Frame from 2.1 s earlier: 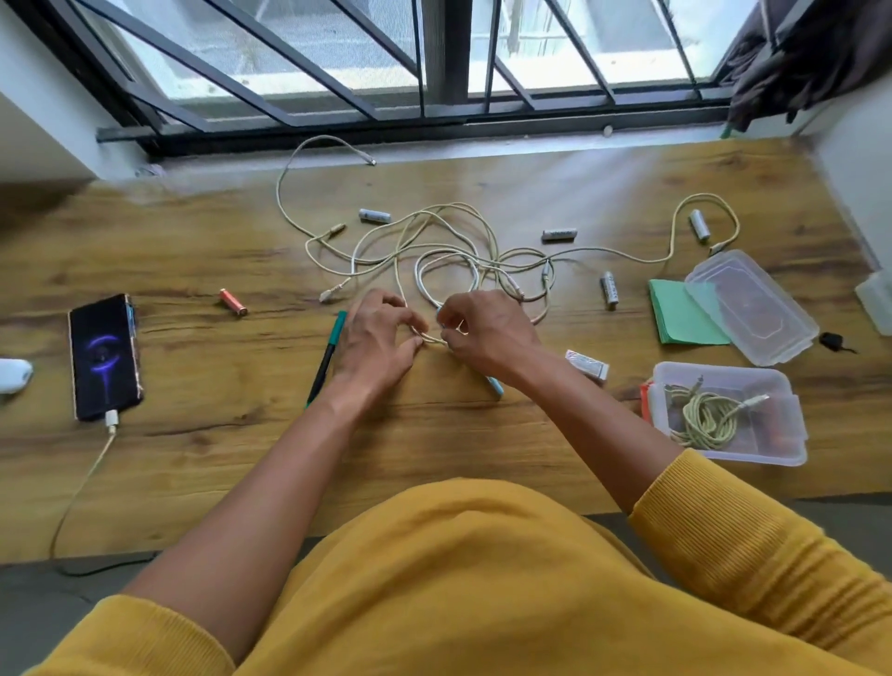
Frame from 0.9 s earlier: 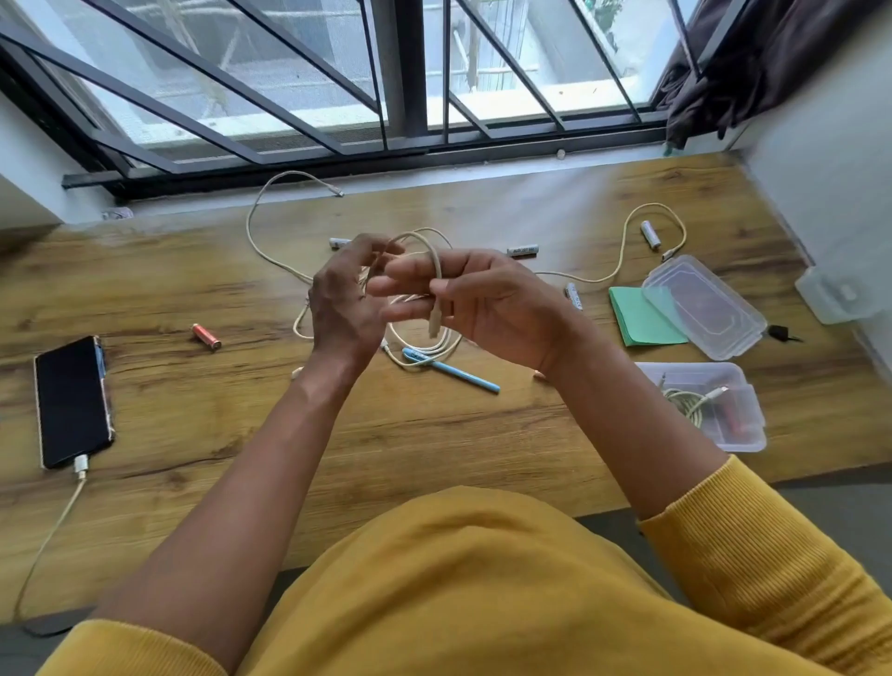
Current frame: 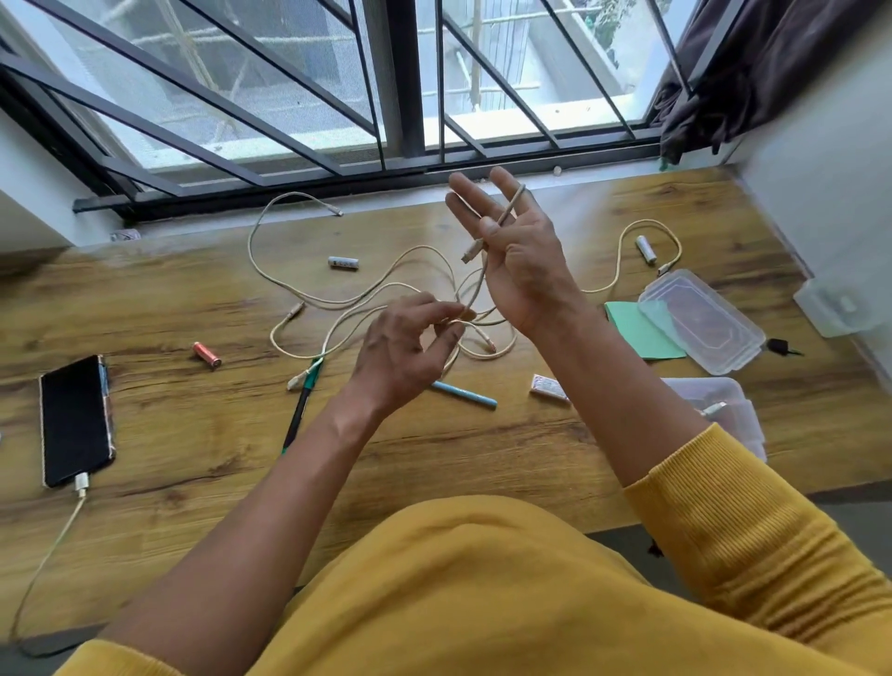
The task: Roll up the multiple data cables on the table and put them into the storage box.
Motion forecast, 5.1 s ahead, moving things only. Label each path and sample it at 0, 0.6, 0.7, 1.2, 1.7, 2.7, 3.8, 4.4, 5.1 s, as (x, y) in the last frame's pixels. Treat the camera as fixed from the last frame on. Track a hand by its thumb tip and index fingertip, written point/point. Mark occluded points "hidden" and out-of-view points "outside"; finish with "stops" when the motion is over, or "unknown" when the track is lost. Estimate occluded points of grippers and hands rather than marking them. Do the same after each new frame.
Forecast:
beige data cable: (477, 283) (437, 262) (430, 258) (449, 219) (479, 216) (440, 232) (482, 189) (494, 184) (435, 274)
white data cable: (348, 323) (348, 323) (348, 323) (348, 323) (348, 323) (417, 328) (442, 358) (408, 358) (372, 335)
left hand: (462, 323)/(470, 310) (426, 268)/(439, 222) (429, 260)/(441, 209) (410, 220)/(422, 229) (455, 282)/(472, 285) (429, 225)/(447, 200) (462, 275)/(474, 286) (466, 241)/(479, 231) (422, 223)/(436, 217)
right hand: (484, 230)/(492, 182) (449, 269)/(435, 270) (431, 266)/(436, 290) (463, 208)/(449, 239) (490, 163)/(457, 139) (439, 250)/(425, 257) (496, 147)/(456, 125) (475, 188)/(466, 140) (426, 237)/(415, 308)

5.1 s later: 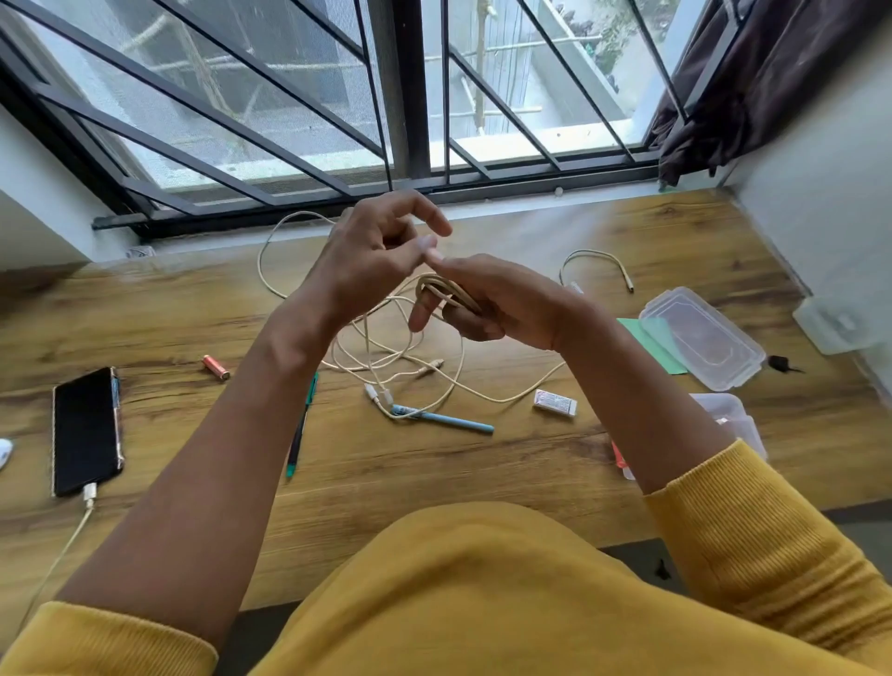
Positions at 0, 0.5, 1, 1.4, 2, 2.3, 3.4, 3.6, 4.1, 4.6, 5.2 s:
beige data cable: (440, 290) (458, 179) (481, 152) (457, 228) (445, 274) (446, 251) (437, 280) (450, 293) (453, 283) (425, 262) (412, 270)
white data cable: (379, 348) (405, 340) (426, 380) (414, 456) stops
left hand: (428, 242)/(441, 236) (428, 237)/(443, 248) (463, 262)/(476, 264) (438, 241)/(433, 245) (424, 231)/(420, 256) (416, 239)/(436, 226) (434, 222)/(444, 305) (428, 233)/(444, 300) (427, 238)/(444, 281) (388, 214)/(401, 256) (374, 221)/(388, 264)
right hand: (432, 254)/(421, 323) (482, 162)/(429, 165) (461, 160)/(455, 123) (450, 229)/(449, 267) (441, 241)/(434, 301) (453, 231)/(442, 259) (432, 314)/(410, 303) (432, 265)/(436, 306) (444, 219)/(446, 288) (439, 226)/(449, 239) (442, 246)/(442, 243)

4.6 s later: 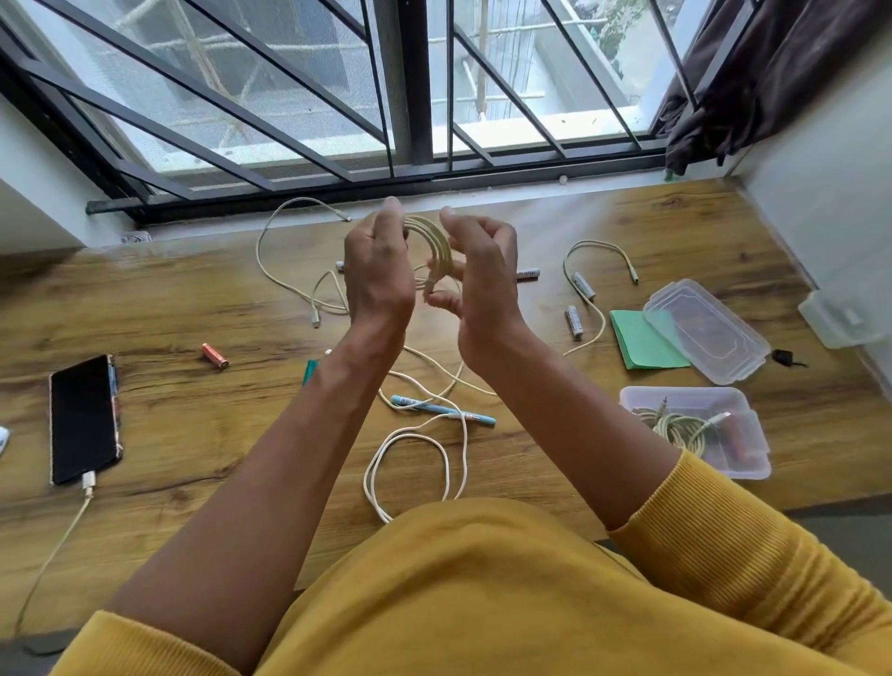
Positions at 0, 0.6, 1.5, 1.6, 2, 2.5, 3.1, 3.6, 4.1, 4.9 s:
beige data cable: (429, 251) (416, 260) (428, 269) (425, 269) (426, 277) (420, 279) (407, 273) (407, 269) (413, 262) (408, 268)
left hand: (391, 201)/(406, 245) (378, 207)/(391, 253) (386, 194)/(402, 267) (390, 196)/(411, 265) (392, 212)/(417, 275) (387, 222)/(426, 270) (370, 219)/(393, 264) (363, 217)/(395, 267) (377, 200)/(398, 267) (394, 206)/(399, 257)
right hand: (444, 214)/(454, 228) (448, 235)/(448, 232) (432, 243)/(417, 253) (420, 254)/(417, 246) (421, 266)/(421, 250) (420, 287)/(409, 247) (410, 263)/(411, 247) (415, 246)/(424, 228) (429, 232)/(434, 229) (427, 275)/(420, 269)

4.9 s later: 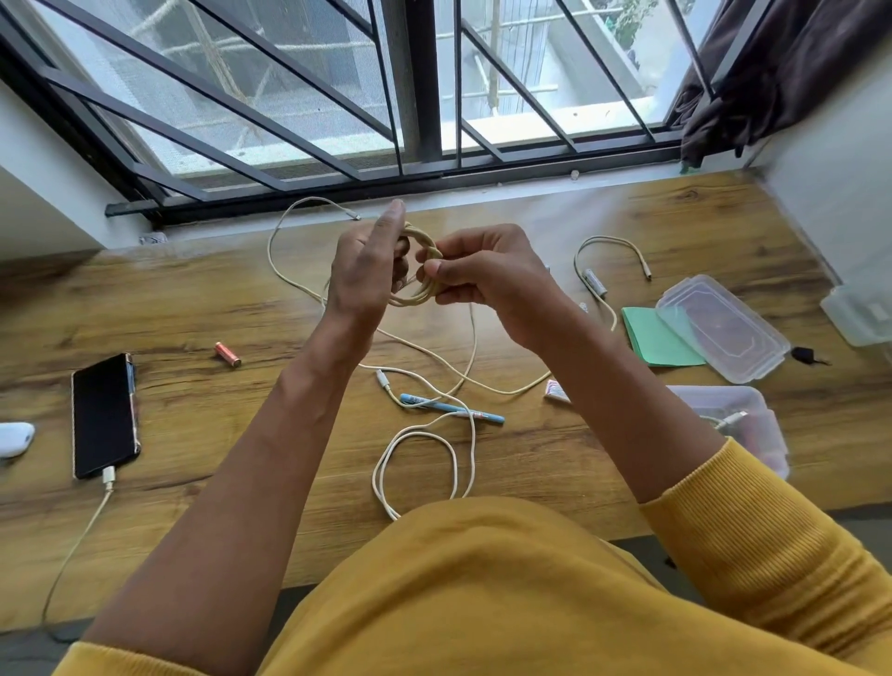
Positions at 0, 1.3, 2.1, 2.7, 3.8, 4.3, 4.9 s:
beige data cable: (414, 266) (433, 285) (427, 282) (420, 286) (429, 283) (427, 285) (436, 277)
left hand: (399, 204)/(404, 256) (408, 286)/(409, 272) (419, 277)/(408, 269) (408, 270)/(402, 293) (434, 282)/(422, 276) (416, 286)/(436, 269) (407, 279)/(430, 266)
right hand: (432, 274)/(426, 268) (446, 261)/(456, 286) (438, 266)/(432, 269) (432, 272)/(425, 270) (446, 268)/(438, 270) (445, 268)/(439, 272) (453, 262)/(450, 270)

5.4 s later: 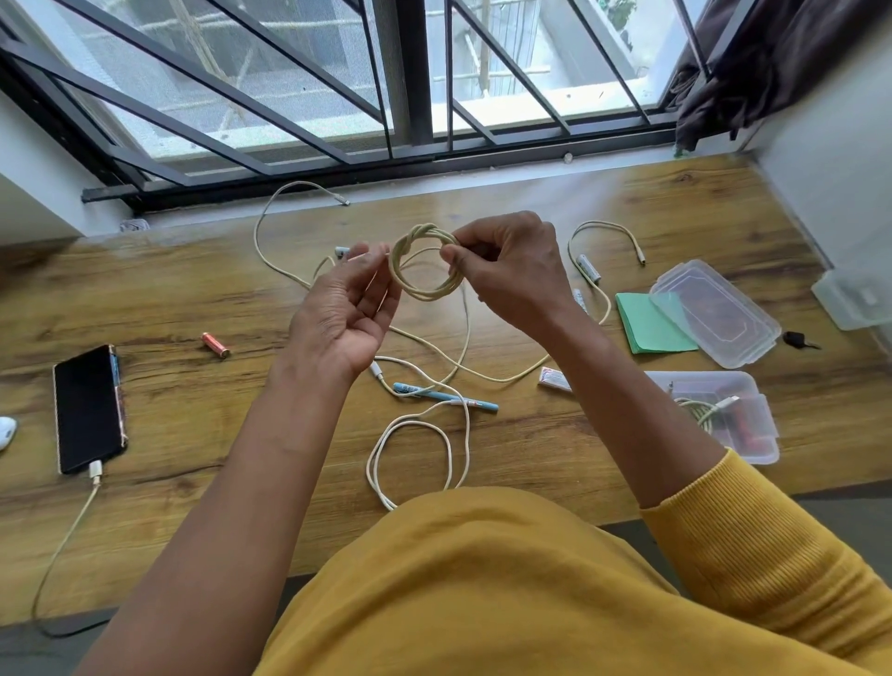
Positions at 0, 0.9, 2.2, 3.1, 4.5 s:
beige data cable: (425, 261) (441, 268) (558, 320) (715, 385) (708, 417)
left hand: (387, 254)/(372, 249) (425, 287)/(419, 282) (540, 310)/(510, 316) (671, 366)/(664, 378) (677, 393)/(672, 371)
right hand: (447, 248)/(444, 254) (456, 248)/(455, 250) (565, 325)/(561, 321) (706, 371)/(710, 362) (699, 405)/(707, 392)

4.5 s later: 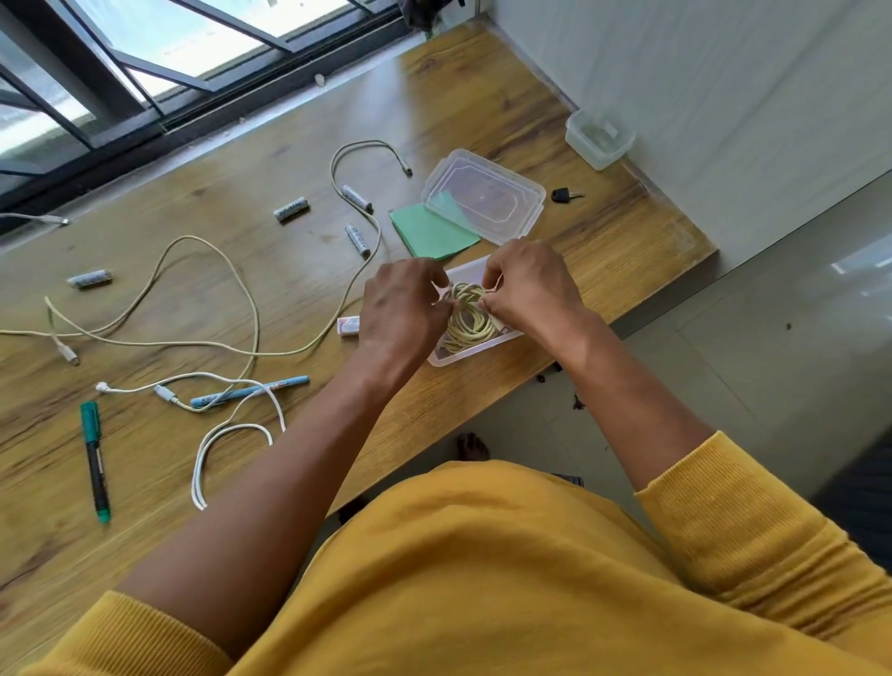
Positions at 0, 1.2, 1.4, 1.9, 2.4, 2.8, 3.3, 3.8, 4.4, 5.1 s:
beige data cable: (467, 309) (415, 323) (415, 323) (415, 323) (415, 323) (415, 323) (415, 323) (415, 323) hidden hidden
beige data cable: (279, 353) (279, 353) (279, 353) (234, 355) (114, 311) (136, 338) (159, 281) (98, 260) (60, 304) (89, 321)
left hand: (453, 294)/(443, 275) (196, 374)/(202, 359) (163, 392)/(167, 375) (195, 378)/(198, 335) (44, 340)/(38, 320) (65, 386)/(48, 341) (148, 289)/(156, 281) (52, 319)/(81, 321) (56, 353)/(76, 343) (86, 377)/(101, 371)
right hand: (484, 296)/(488, 279) (241, 339)/(232, 333) (252, 352)/(237, 347) (243, 357)/(236, 353) (184, 309)/(190, 306) (195, 277)/(196, 276) (199, 269)/(174, 275) (240, 193)/(239, 192) (133, 219)/(99, 240) (146, 172)/(111, 192)

